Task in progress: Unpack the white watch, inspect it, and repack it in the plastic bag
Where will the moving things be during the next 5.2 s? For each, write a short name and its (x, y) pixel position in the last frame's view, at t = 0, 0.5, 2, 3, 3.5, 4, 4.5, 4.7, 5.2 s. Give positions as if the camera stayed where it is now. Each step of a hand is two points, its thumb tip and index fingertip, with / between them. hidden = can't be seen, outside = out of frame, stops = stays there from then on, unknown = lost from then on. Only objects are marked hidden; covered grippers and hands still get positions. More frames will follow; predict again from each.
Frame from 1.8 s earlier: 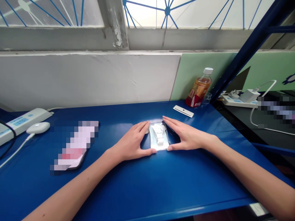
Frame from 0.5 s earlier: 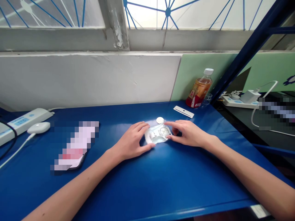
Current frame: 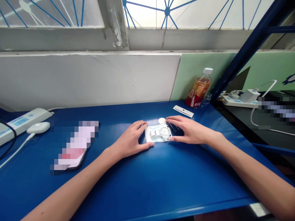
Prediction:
left hand: (153, 144)/(150, 125) (152, 144)/(149, 124) (148, 134)/(151, 123) (153, 142)/(153, 127) (155, 146)/(154, 126) stops
right hand: (170, 141)/(165, 122) (171, 142)/(164, 121) (171, 130)/(167, 127) (168, 142)/(163, 124) (168, 134)/(162, 124) (168, 133)/(160, 124) (170, 132)/(159, 126) (172, 130)/(160, 125) (173, 131)/(169, 131)

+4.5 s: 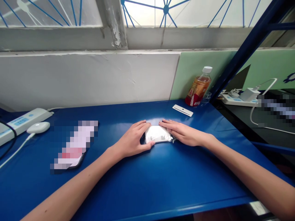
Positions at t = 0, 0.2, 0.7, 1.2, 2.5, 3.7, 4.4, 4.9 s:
white wristwatch: hidden hidden hidden hidden (177, 131) (190, 114) (164, 107) (156, 108)
clear plastic bag with white card and round tag: (158, 134) (159, 134) (158, 135) (158, 134) (157, 133) (156, 134) (155, 135) (150, 124)
left hand: (153, 143)/(154, 127) (153, 144)/(153, 127) (152, 144)/(153, 127) (153, 143)/(154, 125) (154, 143)/(153, 126) (153, 144)/(152, 126) (152, 138)/(153, 125) (151, 134)/(153, 123)
right hand: (169, 131)/(158, 125) (171, 130)/(159, 124) (172, 130)/(169, 130) (176, 134)/(167, 130) (173, 138)/(168, 129) (193, 104)/(184, 113) (162, 102)/(151, 102) (157, 104)/(147, 103)

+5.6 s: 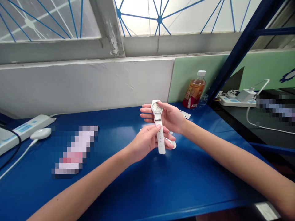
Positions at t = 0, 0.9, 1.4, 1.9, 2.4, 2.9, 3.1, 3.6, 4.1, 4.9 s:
left hand: (163, 124)/(169, 134) (163, 130)/(172, 135) (161, 130)/(171, 134) (162, 126)/(170, 133) (162, 127)/(171, 134) (162, 128)/(169, 133) (161, 129)/(169, 134) (160, 127)/(167, 132) (162, 128)/(170, 131) (165, 132)/(171, 133)
right hand: (156, 102)/(144, 107) (155, 105)/(142, 112) (160, 99)/(142, 112) (154, 107)/(142, 111) (159, 100)/(143, 112) (162, 97)/(143, 111) (161, 97)/(143, 110) (158, 105)/(144, 109) (158, 97)/(158, 105) (156, 104)/(145, 109)

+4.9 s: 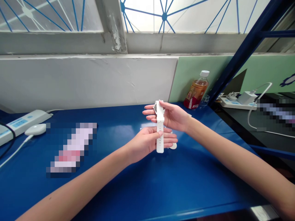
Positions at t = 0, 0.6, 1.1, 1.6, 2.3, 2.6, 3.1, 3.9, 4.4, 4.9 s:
white wristwatch: (159, 109) (160, 108) (159, 110) (159, 109) (159, 109) (161, 106) (169, 122) (169, 125) (168, 125) (176, 121)
clear plastic bag with white card and round tag: (147, 126) (147, 126) (147, 126) (147, 126) (147, 126) (147, 126) (147, 126) (147, 126) (147, 126) (158, 138)
left hand: (167, 132)/(173, 132) (165, 132)/(173, 131) (167, 133)/(173, 133) (166, 133)/(173, 132) (166, 133)/(173, 133) (158, 130)/(172, 126) (172, 136)/(172, 133) (170, 134)/(174, 141) (170, 133)/(171, 139) (160, 144)/(159, 128)
right hand: (158, 103)/(147, 107) (166, 93)/(145, 106) (162, 97)/(146, 109) (162, 97)/(146, 109) (161, 99)/(147, 107) (163, 95)/(154, 103) (174, 111)/(164, 117) (186, 107)/(161, 116) (170, 121)/(162, 118) (175, 119)/(172, 117)

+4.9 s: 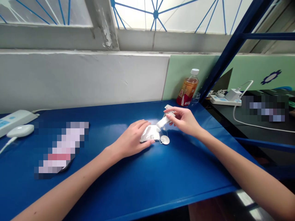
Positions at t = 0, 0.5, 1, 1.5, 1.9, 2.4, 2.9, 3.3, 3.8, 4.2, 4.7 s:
white wristwatch: (168, 117) (164, 126) (161, 127) (157, 128) (156, 128) hidden hidden hidden hidden hidden hidden
left hand: (153, 140)/(153, 125) (149, 135)/(151, 124) (148, 134)/(151, 123) (148, 135)/(150, 124) (149, 135)/(150, 126) (149, 136)/(149, 124) (150, 140)/(149, 124) stops
right hand: (167, 115)/(164, 114) (165, 122)/(162, 123) (166, 127)/(162, 124) (164, 127)/(160, 129) (165, 131)/(156, 127) (160, 133)/(153, 118) (163, 127)/(157, 121) (158, 134)/(153, 127) (158, 136)/(153, 126) (159, 130)/(153, 133) (157, 132)/(153, 129)

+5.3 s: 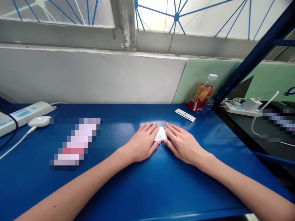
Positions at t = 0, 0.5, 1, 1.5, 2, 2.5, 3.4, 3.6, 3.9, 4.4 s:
white wristwatch: hidden hidden hidden hidden hidden hidden (172, 123) (166, 129) (166, 132) (164, 129)
clear plastic bag with white card and round tag: (159, 134) (160, 134) (160, 134) (160, 134) (162, 133) (162, 134) (170, 130) (167, 138) (166, 139) (165, 136)
left hand: (161, 141)/(161, 128) (160, 141)/(160, 128) (160, 140)/(160, 129) (160, 140)/(161, 128) (161, 141)/(161, 128) (160, 141)/(163, 128) (153, 129)/(154, 117) (158, 136)/(159, 119) (160, 142)/(163, 128) (157, 136)/(160, 129)
right hand: (165, 140)/(163, 129) (161, 145)/(164, 129) (158, 154)/(163, 128) (157, 155)/(163, 129) (169, 136)/(166, 126) (172, 133)/(165, 130) (180, 120)/(173, 120) (174, 125)/(168, 123) (172, 128)/(168, 124) (168, 143)/(166, 122)

